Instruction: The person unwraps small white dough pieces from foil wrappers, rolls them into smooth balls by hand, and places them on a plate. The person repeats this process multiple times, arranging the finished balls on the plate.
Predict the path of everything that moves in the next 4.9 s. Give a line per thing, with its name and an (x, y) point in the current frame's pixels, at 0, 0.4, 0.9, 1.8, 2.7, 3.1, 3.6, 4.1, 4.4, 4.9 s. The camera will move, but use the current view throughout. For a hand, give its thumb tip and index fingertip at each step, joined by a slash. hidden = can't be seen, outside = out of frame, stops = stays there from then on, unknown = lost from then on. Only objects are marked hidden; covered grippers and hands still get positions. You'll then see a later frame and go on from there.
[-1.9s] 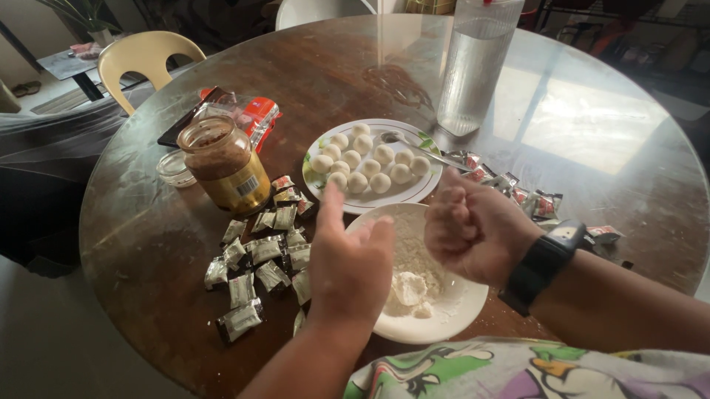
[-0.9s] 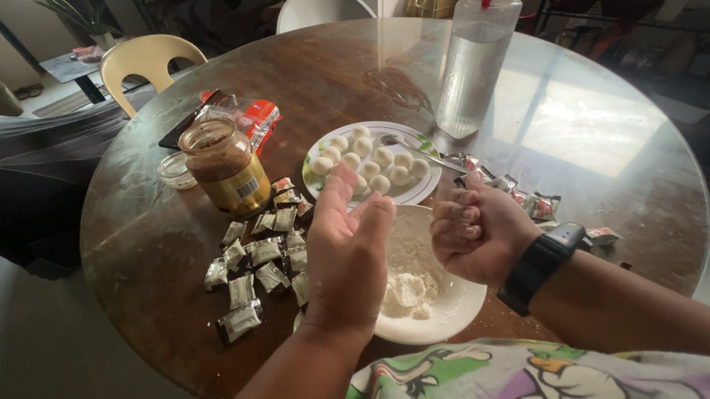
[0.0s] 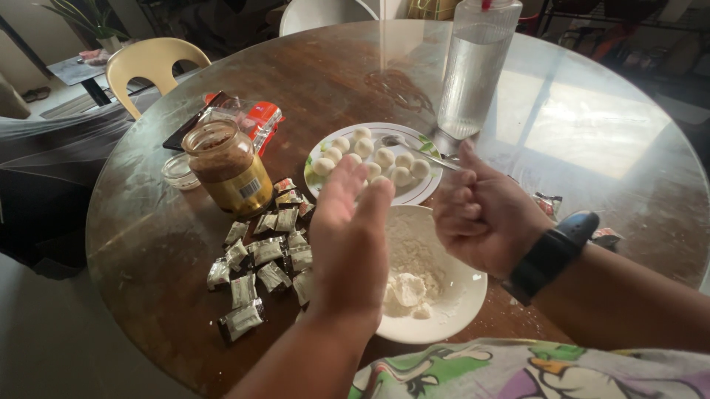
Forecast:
white dough ball: (451, 169) (450, 167) hidden hidden hidden hidden (474, 166) (459, 149) (456, 161) (449, 185)
left hand: (380, 178)/(351, 156) (386, 94)/(442, 105) (387, 123)/(461, 128) (418, 105)/(483, 138) (410, 166)/(455, 175) (390, 147)/(445, 159) (355, 119)/(422, 141) (328, 159)/(363, 193) (335, 163)/(371, 189) (378, 106)/(453, 128)
right hand: (468, 145)/(474, 181) (441, 91)/(415, 72) (419, 123)/(387, 85) (422, 114)/(381, 89) (419, 127)/(380, 106) (402, 154)/(373, 80) (481, 116)/(449, 125) (480, 127)/(449, 132) (498, 108)/(477, 122) (411, 140)/(389, 103)

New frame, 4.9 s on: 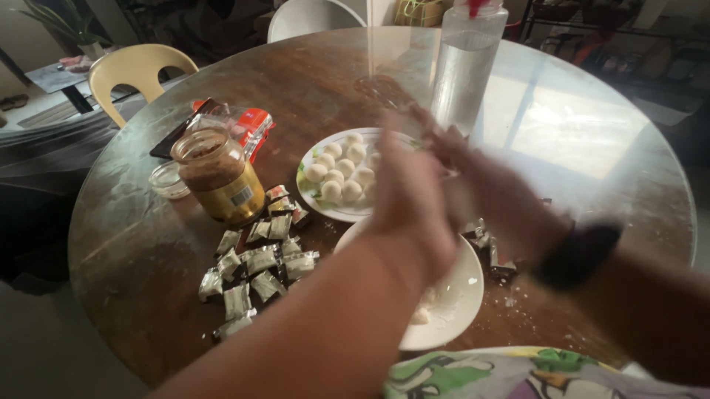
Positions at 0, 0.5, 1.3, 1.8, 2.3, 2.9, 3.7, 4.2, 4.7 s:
white dough ball: (458, 199) (466, 197) (481, 192) (460, 191) (497, 151) (441, 186) (385, 171) stops
white dough lump: hidden hidden hidden hidden (404, 301) (404, 301) (404, 301) (404, 289) (427, 241)
left hand: (384, 119)/(457, 139) (385, 127)/(480, 121) (502, 119)/(471, 155) (345, 151)/(402, 155) (330, 152)/(356, 165) (224, 211)/(234, 211) (266, 236)/(261, 227) (344, 254)/(335, 241) (428, 240)/(427, 246)
right hand: (422, 156)/(396, 116) (430, 125)/(365, 94) (428, 182)/(403, 97) (454, 167)/(418, 161) (523, 134)/(469, 140) (452, 175)/(433, 183) (420, 269)/(413, 256) (405, 306)/(402, 280) (440, 263)/(415, 230)

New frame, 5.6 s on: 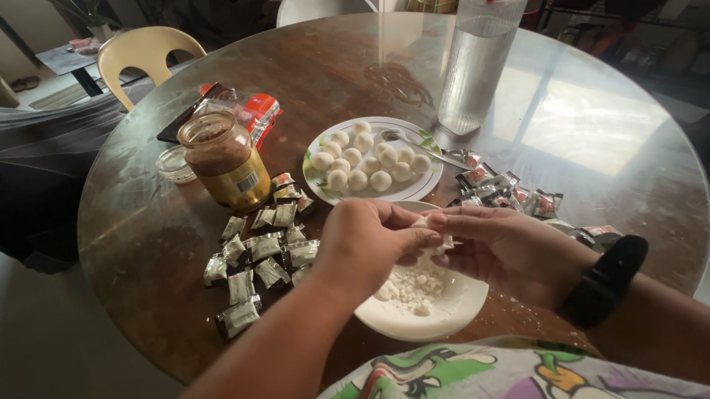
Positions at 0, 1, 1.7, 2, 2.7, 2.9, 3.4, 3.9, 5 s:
white dough lump: (434, 233) (478, 223) (481, 231) (484, 231) (437, 245) (435, 245) (444, 229) hidden hidden
left hand: (433, 234)/(427, 231) (425, 299)/(442, 287) (423, 302)/(426, 305) (416, 244)/(418, 239) (394, 219)/(369, 196) (374, 235)/(369, 218) (373, 232)/(364, 212) (383, 244)/(373, 220) (373, 246)/(362, 220)
right hand: (439, 213)/(423, 227) (485, 204)/(471, 208) (483, 210)/(470, 213) (492, 196)/(466, 213) (423, 214)/(414, 228) (425, 243)/(416, 239) (452, 197)/(425, 203) (445, 190)/(462, 216) (454, 184)/(461, 207)

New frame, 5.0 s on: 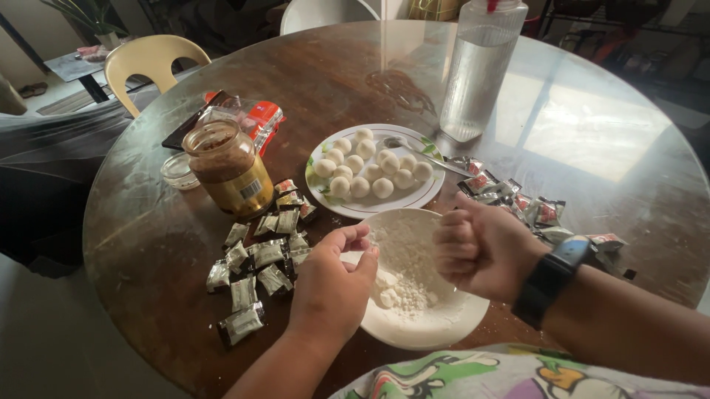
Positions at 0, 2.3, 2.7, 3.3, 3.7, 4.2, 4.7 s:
white dough lump: hidden hidden hidden (452, 239) (388, 251) (364, 256) (367, 257)
white dough ball: (423, 172) (423, 172) (423, 172) (423, 172) (408, 168) (398, 165) (391, 160)
left hand: (375, 253)/(365, 227) (426, 173)/(477, 180) (418, 187)/(453, 204) (443, 220)/(445, 216) (381, 218)/(389, 217) (359, 222)/(367, 225) (362, 224)/(370, 228)
right hand: (458, 191)/(465, 215) (471, 143)/(417, 159) (507, 145)/(482, 115) (451, 178)/(437, 160) (406, 173)/(410, 153) (400, 178)/(389, 154) (391, 166)/(390, 152)

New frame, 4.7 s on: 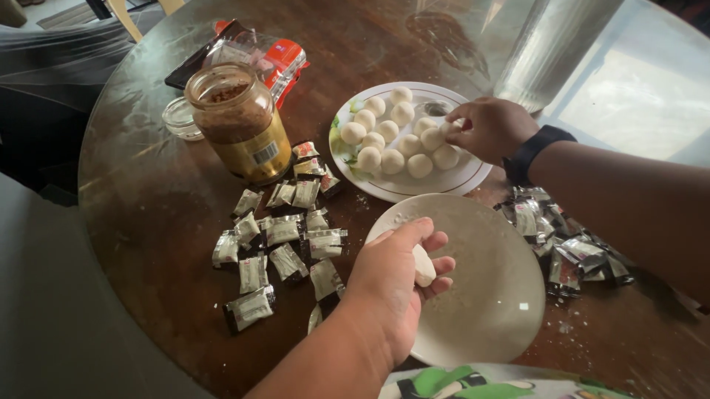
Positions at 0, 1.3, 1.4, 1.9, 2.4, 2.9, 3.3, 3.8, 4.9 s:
white dough lump: (423, 266) (422, 268) (420, 268) (421, 271) (417, 272) (418, 270) (414, 274) (417, 272) (561, 295)
white dough ball: (451, 131) hidden hidden hidden hidden hidden hidden hidden (509, 144)
left hand: (423, 224)/(428, 226) (424, 223)/(431, 226) (423, 222)/(429, 224) (421, 226)/(430, 228) (419, 225)/(426, 230) (420, 226)/(427, 229) (414, 226)/(421, 230) (417, 228)/(427, 228) (565, 262)/(564, 315)
right hand: (451, 139)/(452, 120) (437, 149)/(434, 114) (425, 140)/(418, 112) (415, 153)/(413, 137) (411, 158)/(416, 142) (398, 166)/(389, 148) (392, 165)/(381, 141) (399, 143)/(390, 114) (528, 318)/(517, 281)

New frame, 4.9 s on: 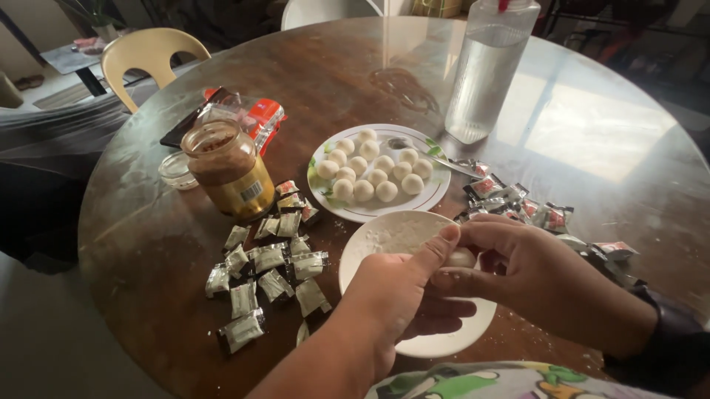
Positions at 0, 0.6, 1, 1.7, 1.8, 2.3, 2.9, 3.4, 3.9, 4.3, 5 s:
white dough lump: (459, 259) (445, 193) (469, 186) (488, 223) (480, 202) hidden hidden hidden (448, 212) (483, 183) (458, 236)
left hand: (445, 230)/(462, 272) (447, 202)/(442, 208) (487, 200)/(476, 189) (443, 201)/(368, 178) (398, 153)/(373, 171) (375, 117)/(450, 118) (422, 152)/(475, 159) (403, 160)/(488, 176) (330, 158)/(391, 167) (303, 179)/(350, 187) (447, 216)/(444, 236)
right hand: (443, 282)/(439, 260) (481, 216)/(453, 191) (544, 145)/(471, 157) (476, 184)/(433, 197) (459, 163)/(413, 173) (438, 173)/(408, 113) (445, 155)/(402, 123) (443, 173)/(389, 139) (478, 158)/(418, 171) (506, 167)/(457, 177) (462, 207)/(441, 222)

